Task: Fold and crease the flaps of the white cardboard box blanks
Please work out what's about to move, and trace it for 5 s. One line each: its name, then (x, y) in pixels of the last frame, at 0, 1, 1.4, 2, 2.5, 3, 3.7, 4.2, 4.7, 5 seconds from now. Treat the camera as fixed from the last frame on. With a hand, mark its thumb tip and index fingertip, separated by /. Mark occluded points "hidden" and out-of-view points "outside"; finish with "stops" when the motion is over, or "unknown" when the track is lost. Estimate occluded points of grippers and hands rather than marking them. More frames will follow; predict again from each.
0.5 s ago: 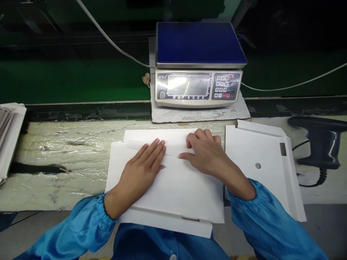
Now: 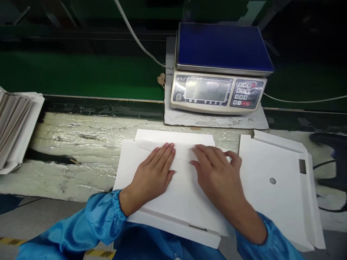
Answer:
white cardboard box blank: (175, 185) (174, 179) (175, 176) (176, 174) (178, 176) (175, 183) (175, 182) (175, 183) (176, 184) (176, 186)
left hand: (174, 170)/(176, 150) (168, 167)/(173, 146) (172, 168)/(179, 152) (156, 165)/(156, 143) (152, 155)/(161, 137) (171, 154)/(179, 145) (170, 155)/(182, 147) (169, 155)/(180, 148) (170, 157)/(181, 151) (169, 158)/(181, 152)
right hand: (195, 159)/(191, 151) (190, 171)/(189, 152) (189, 171)/(186, 155) (216, 177)/(213, 160) (209, 169)/(214, 156) (195, 158)/(195, 150) (197, 159)/(193, 150) (197, 160)/(193, 149) (192, 159)/(190, 153) (192, 160)/(190, 153)

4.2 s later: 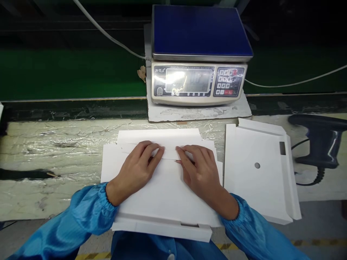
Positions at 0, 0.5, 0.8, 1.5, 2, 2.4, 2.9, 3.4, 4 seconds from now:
white cardboard box blank: (162, 185) (163, 186) (163, 188) (162, 193) (162, 192) (165, 193) (172, 194) (170, 195) (163, 197)
left hand: (154, 156)/(164, 147) (155, 158)/(165, 151) (154, 159)/(165, 151) (161, 160)/(167, 152) (157, 162)/(165, 160) (152, 162)/(161, 159) (145, 165)/(150, 157) (137, 165)/(147, 157) (156, 164)/(161, 155)
right hand: (183, 157)/(177, 148) (178, 158)/(175, 151) (178, 158)/(175, 151) (179, 161)/(172, 155) (177, 162)/(170, 161) (174, 160)/(169, 162) (194, 162)/(190, 163) (195, 163)/(188, 158) (192, 166)/(187, 154)

